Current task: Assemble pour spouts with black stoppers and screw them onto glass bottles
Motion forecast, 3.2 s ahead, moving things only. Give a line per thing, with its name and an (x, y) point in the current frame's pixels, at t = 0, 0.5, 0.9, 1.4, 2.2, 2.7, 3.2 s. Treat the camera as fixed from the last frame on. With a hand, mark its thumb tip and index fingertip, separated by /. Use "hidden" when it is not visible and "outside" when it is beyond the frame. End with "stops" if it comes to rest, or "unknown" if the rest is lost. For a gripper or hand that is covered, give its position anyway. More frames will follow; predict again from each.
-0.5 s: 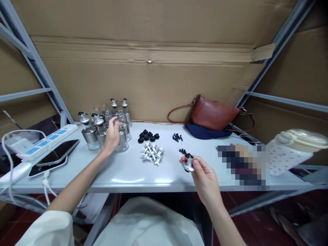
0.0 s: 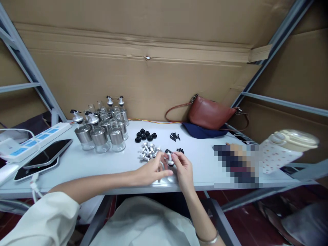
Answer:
silver pour spout: (170, 161) (169, 166) (169, 165) (166, 163) (169, 168) stops
black spout lever: (169, 152) (168, 156) (168, 156) (167, 155) (169, 159) (191, 148) (191, 147)
left hand: (172, 171)/(168, 160) (178, 182)/(169, 166) (176, 172)/(170, 166) (171, 165)/(171, 165) (177, 178)/(171, 175) (177, 174)/(173, 172) (177, 173)/(173, 171)
right hand: (173, 154)/(170, 157) (172, 158)/(170, 164) (172, 158)/(171, 165) (169, 161)/(164, 151) (174, 157)/(166, 159) (193, 146)/(195, 148) (195, 153)/(191, 152)

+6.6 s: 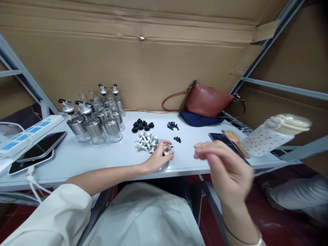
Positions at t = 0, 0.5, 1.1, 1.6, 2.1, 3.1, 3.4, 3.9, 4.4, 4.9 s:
silver pour spout: (168, 150) (169, 153) (173, 158) (174, 157) (172, 153) (172, 154) (172, 154) (170, 152) (172, 151) (177, 147)
small black spout cap: (172, 147) (173, 150) hidden hidden (192, 138) (181, 140) (180, 140) (180, 140) hidden hidden
left hand: (174, 155)/(172, 146) (179, 157)/(171, 148) (181, 161)/(175, 165) (183, 159)/(179, 165) (179, 151)/(174, 158) (180, 151)/(174, 158) (179, 151)/(174, 156) (174, 159)/(168, 149) (180, 156)/(170, 149) (172, 149)/(173, 144)

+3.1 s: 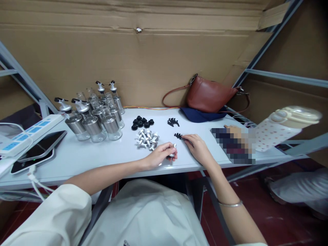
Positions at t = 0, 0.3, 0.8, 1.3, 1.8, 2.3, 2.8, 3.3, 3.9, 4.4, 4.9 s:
silver pour spout: (172, 151) (172, 151) (170, 148) (172, 148) (177, 144) (178, 146) (176, 149) (179, 150) (202, 135) (184, 136) (167, 143)
black ribbed stopper: hidden hidden hidden hidden (172, 143) (172, 145) (172, 149) (174, 149) (153, 105) (147, 117) hidden
left hand: (180, 148)/(175, 155) (179, 147)/(174, 153) (174, 156)/(169, 146) (180, 153)/(170, 146) (172, 146)/(173, 141) (171, 149)/(174, 145) (169, 147)/(166, 151) (172, 144)/(164, 151) (153, 108)/(153, 108) (145, 116)/(148, 117) (153, 124)/(152, 116)
right hand: (186, 140)/(180, 139) (187, 140)/(181, 140) (182, 142)/(179, 142) (177, 148)/(174, 143) (182, 143)/(182, 150) (183, 142)/(179, 156) (176, 151)/(173, 157) (180, 152)/(177, 151) (204, 132)/(199, 144) (186, 139)/(185, 137) (167, 149)/(168, 148)

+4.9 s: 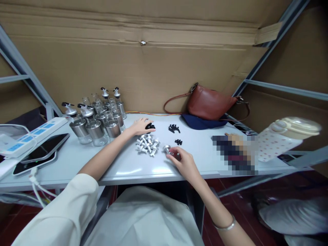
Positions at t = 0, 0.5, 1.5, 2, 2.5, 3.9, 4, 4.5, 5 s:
glass bottle with steel sleeve: (96, 131) (96, 131) (96, 131) (96, 131) (100, 143) (165, 163) (165, 163) (166, 165) (165, 166)
silver pour spout: (167, 150) (160, 148) (160, 148) (160, 148) (160, 148) hidden hidden hidden hidden
silver pour spout with black stopper: (87, 111) (87, 111) (87, 111) (87, 111) (87, 124) (169, 142) stops
black spout lever: (83, 106) (83, 106) (83, 106) (83, 106) (79, 116) (171, 134) stops
left hand: (154, 130)/(153, 122) (154, 128)/(152, 122) (130, 117)/(132, 114) (95, 117)/(79, 107) (97, 127)/(89, 121) (172, 149)/(173, 146) (172, 149)/(174, 146) (172, 148)/(172, 144) (172, 150)/(173, 139)
right hand: (168, 155)/(169, 154) (164, 162)/(159, 153) (167, 160)/(162, 156) (172, 156)/(169, 152) (172, 156)/(169, 152) (174, 143)/(165, 138) (172, 145)/(164, 137) (173, 146)/(165, 137) (174, 147)/(164, 137)

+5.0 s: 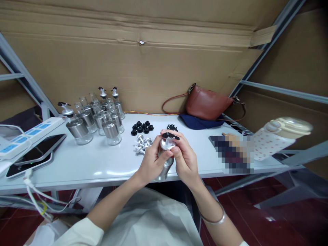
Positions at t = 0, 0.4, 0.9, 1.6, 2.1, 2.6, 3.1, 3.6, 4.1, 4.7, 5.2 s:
glass bottle with steel sleeve: (163, 166) (164, 166) (165, 163) (91, 137) (94, 132) stops
silver pour spout with black stopper: (168, 143) (167, 144) (178, 147) (181, 151) (174, 154) (175, 161) (169, 160) (170, 166) stops
black spout lever: (171, 135) (170, 136) (192, 146) (187, 144) (179, 147) (174, 152) (173, 153) (174, 158) (172, 157) (189, 136) (178, 132)
left hand: (171, 150)/(171, 139) (170, 150)/(172, 145) (175, 146)/(175, 143) (87, 112)/(86, 111) (98, 116)/(86, 109) (180, 172)/(175, 163) (178, 169)/(174, 162) (178, 177)/(172, 172) (176, 179)/(171, 173) (178, 175)/(175, 168) (179, 176)/(175, 169)
right hand: (173, 147)/(163, 137) (171, 147)/(162, 140) (184, 146)/(187, 142) (184, 147)/(184, 145) (177, 150)/(176, 149) (174, 151)/(174, 156) (175, 161)/(169, 147) (176, 164)/(166, 156) (179, 159)/(169, 157) (190, 136)/(188, 137) (184, 137)/(178, 136)

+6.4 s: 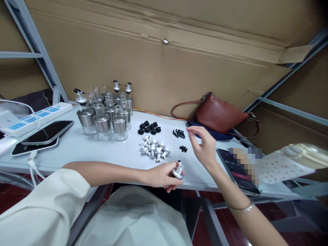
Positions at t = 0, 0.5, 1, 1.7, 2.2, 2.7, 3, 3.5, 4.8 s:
silver pour spout with black stopper: (178, 172) (178, 171) (176, 171) (173, 172) (172, 170) (175, 169) (176, 169) (176, 169) (186, 167)
small black spout cap: (179, 161) (182, 161) (183, 163) (182, 170) (192, 170) (194, 153) (193, 154) (190, 152) (190, 152)
left hand: (184, 183)/(182, 176) (185, 183)/(182, 175) (175, 181)/(176, 173) (181, 176)/(174, 180) (187, 180)/(172, 177) (187, 171)/(175, 176) (188, 172)/(175, 176) (189, 172)/(176, 176) (180, 169)/(181, 163)

